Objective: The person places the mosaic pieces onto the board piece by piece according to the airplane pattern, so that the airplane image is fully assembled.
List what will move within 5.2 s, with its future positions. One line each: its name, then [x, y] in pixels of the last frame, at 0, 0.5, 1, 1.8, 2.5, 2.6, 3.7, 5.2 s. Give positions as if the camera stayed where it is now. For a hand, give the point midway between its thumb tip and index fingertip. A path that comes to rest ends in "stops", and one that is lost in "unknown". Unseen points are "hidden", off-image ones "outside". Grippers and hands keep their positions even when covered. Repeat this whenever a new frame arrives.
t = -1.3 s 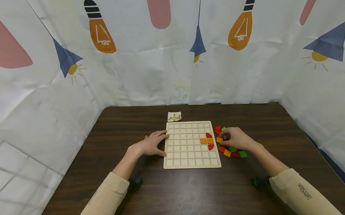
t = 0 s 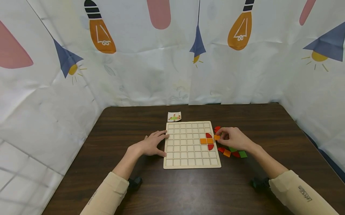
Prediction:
orange square tile: [217, 137] [212, 139] [209, 142] [204, 147] stops
right hand: [213, 140] [209, 142] [205, 145] [200, 149] [200, 149] [200, 149] [218, 135] [222, 131]

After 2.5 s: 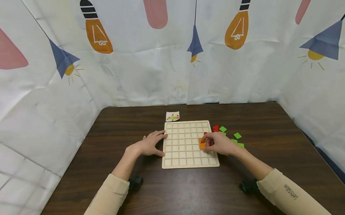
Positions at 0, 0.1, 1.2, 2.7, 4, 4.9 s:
green square tile: [223, 129] [223, 129] [223, 129] [222, 130] [217, 128] [206, 135]
right hand: [198, 149] [198, 149] [216, 134] [220, 130] [216, 130] [204, 137]

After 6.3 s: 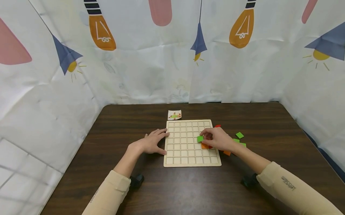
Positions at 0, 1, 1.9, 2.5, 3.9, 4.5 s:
right hand: [196, 141] [193, 142] [214, 136] [221, 136] [221, 135] [219, 134]

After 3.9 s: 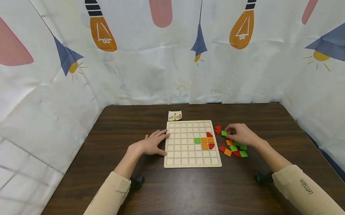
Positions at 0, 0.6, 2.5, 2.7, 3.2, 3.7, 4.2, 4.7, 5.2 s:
green square tile: [224, 133] [222, 132] [204, 141] [202, 142] [200, 145] [199, 146] stops
right hand: [222, 136] [219, 134] [201, 143] [199, 145] [197, 147] [195, 148] [195, 149] [198, 147] [210, 142]

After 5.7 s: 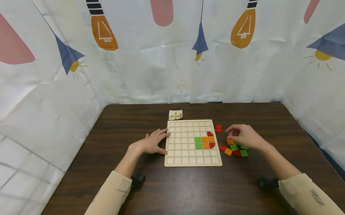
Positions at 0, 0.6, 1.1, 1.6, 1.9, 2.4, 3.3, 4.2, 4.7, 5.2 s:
green square tile: [238, 143] [237, 141] [232, 138] [229, 137] [229, 136] [229, 134] [219, 134] [204, 136] [197, 137] [192, 139]
right hand: [223, 137] [233, 140] [229, 138] [227, 138] [227, 139] [226, 137] [216, 136] [201, 138] [193, 139] [188, 141]

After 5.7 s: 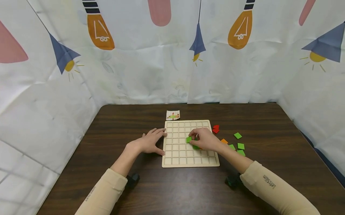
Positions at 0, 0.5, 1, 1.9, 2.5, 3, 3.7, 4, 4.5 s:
green square tile: [238, 136] [238, 136] [238, 136] [238, 136] [238, 135] [237, 136] [234, 133] [230, 130] [221, 131]
right hand: [185, 142] [185, 142] [199, 139] [231, 133] [235, 136] [235, 137] [231, 135] [228, 132] [219, 133]

